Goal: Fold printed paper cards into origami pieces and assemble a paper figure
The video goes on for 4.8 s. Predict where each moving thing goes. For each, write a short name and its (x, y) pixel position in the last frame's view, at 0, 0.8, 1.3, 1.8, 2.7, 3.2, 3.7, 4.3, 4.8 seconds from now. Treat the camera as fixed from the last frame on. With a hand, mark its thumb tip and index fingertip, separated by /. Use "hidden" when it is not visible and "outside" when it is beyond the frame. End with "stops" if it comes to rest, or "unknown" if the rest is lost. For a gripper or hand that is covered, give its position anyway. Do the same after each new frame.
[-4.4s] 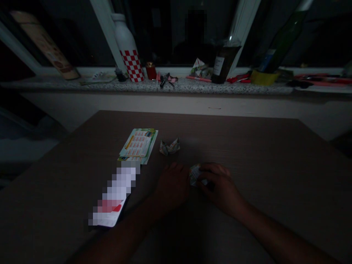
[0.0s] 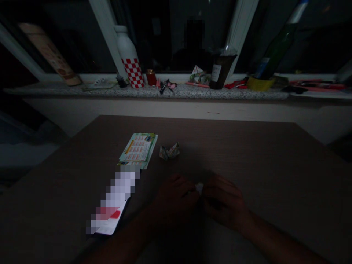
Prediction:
left hand: (197, 198)/(196, 202) (195, 196)/(198, 198) (202, 203)/(199, 206) (189, 192)/(190, 196) (197, 191)/(196, 181) (196, 189)/(192, 189) (194, 183)/(190, 181) (191, 189)/(188, 181) (193, 193)/(193, 194)
right hand: (205, 198)/(203, 200) (209, 193)/(208, 198) (205, 202)/(205, 210) (212, 196)/(213, 203) (213, 190)/(214, 193) (200, 188)/(205, 195) (209, 184)/(202, 185) (204, 188)/(203, 191) (203, 197)/(201, 196)

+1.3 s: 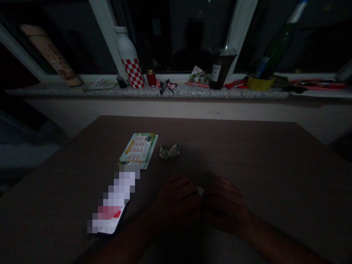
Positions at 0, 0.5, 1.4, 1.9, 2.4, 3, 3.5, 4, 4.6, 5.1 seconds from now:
folded green and white printed paper card: (201, 192) (201, 194) (197, 190) (196, 193) (193, 192) (193, 187) (196, 191) (196, 190) (195, 182) (195, 180)
left hand: (202, 203)/(199, 206) (189, 192)/(190, 196) (197, 191)/(196, 181) (196, 189)/(192, 189) (194, 183)/(190, 181) (190, 189)/(188, 181) (193, 193)/(193, 194) (191, 188)/(192, 190) (181, 182)/(182, 181) (196, 195)/(197, 192)
right hand: (205, 202)/(204, 209) (212, 196)/(213, 203) (213, 190)/(214, 193) (200, 188)/(205, 195) (209, 184)/(202, 185) (204, 188)/(203, 191) (203, 196)/(201, 196) (203, 199)/(201, 201) (206, 193)/(204, 195) (202, 201)/(198, 199)

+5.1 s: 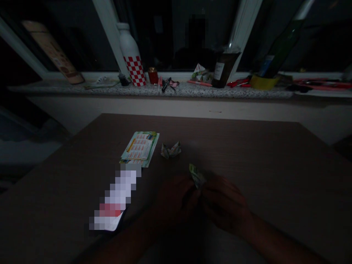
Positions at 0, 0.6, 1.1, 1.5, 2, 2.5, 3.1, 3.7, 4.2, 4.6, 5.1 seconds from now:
folded green and white printed paper card: (197, 178) (198, 175) (200, 188) (202, 181) (201, 184) (202, 182) (200, 180) (202, 179) (202, 182) (200, 186) (200, 177)
left hand: (198, 194)/(199, 191) (189, 183)/(192, 180) (195, 196)/(199, 199) (193, 191)/(196, 190) (192, 186)/(188, 194) (193, 184)/(192, 187) (197, 196)/(199, 198) (192, 192)/(196, 184) (196, 192)/(201, 179) (193, 191)/(197, 183) (195, 186)/(193, 195)
right hand: (204, 200)/(200, 197) (209, 194)/(206, 191) (209, 189)/(211, 192) (215, 177)/(214, 179) (210, 183)/(211, 170) (207, 179)/(211, 164) (203, 200)/(196, 190) (210, 192)/(206, 188) (216, 186)/(210, 184) (214, 190)/(209, 187) (212, 186)/(215, 193)

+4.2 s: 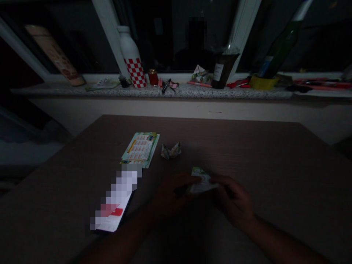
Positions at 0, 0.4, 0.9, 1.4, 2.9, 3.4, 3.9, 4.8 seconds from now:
folded green and white printed paper card: (202, 183) (199, 186) (200, 178) (200, 178) (204, 190) (204, 190) (202, 184) (203, 183)
left hand: (196, 193)/(200, 180) (192, 192)/(197, 183) (195, 186)/(193, 196) (194, 184)/(187, 191) (198, 187)/(199, 192) (197, 187)/(196, 195) (194, 181)/(194, 185) (197, 189)/(195, 196)
right hand: (216, 187)/(210, 184) (214, 190)/(208, 188) (212, 186)/(214, 194) (209, 183)/(213, 191) (206, 184)/(203, 186) (205, 185)/(203, 187) (203, 189)/(202, 192) (206, 185)/(213, 194)

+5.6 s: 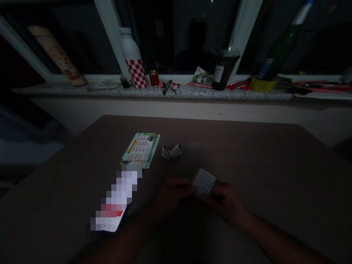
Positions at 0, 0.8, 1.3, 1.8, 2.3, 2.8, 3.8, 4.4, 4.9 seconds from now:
folded green and white printed paper card: (203, 183) (208, 189) (205, 188) (204, 187) (205, 189) (204, 189) (201, 184) stops
left hand: (199, 188)/(198, 195) (200, 193)/(199, 200) (199, 191)/(199, 198) (198, 190)/(197, 197) (198, 191)/(197, 197) (198, 191)/(198, 197) (194, 186)/(195, 189) (192, 181)/(193, 188) (192, 180)/(192, 184)
right hand: (200, 197)/(208, 208) (204, 194)/(202, 208) (205, 193)/(208, 214) (209, 190)/(211, 213) (210, 188)/(213, 211) (213, 182)/(214, 204) (213, 183)/(207, 176) (210, 182)/(205, 177) (213, 182)/(207, 176)

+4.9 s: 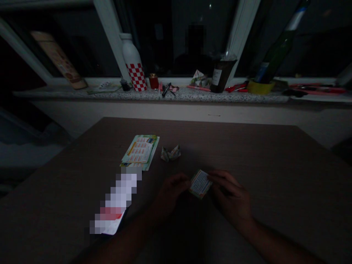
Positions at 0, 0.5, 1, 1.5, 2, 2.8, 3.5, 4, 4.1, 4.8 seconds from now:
folded green and white printed paper card: (200, 184) (195, 185) (195, 187) (198, 196) (198, 191) (198, 197) (202, 199) (205, 189) (207, 186) (203, 194)
left hand: (191, 182)/(192, 185) (184, 179)/(189, 177) (190, 186)/(187, 177) (195, 193)/(194, 195) (181, 177)/(182, 178) (195, 196)/(195, 197) (192, 195)/(190, 197) (184, 186)/(184, 190) (182, 183)/(182, 187) (191, 188)/(193, 189)
right hand: (212, 184)/(206, 178) (205, 187)/(199, 185) (204, 187)/(203, 188) (200, 195)/(199, 198) (207, 190)/(207, 195) (201, 196)/(199, 198) (210, 192)/(209, 197) (219, 181)/(217, 185) (219, 179)/(217, 184) (212, 185)/(211, 188)

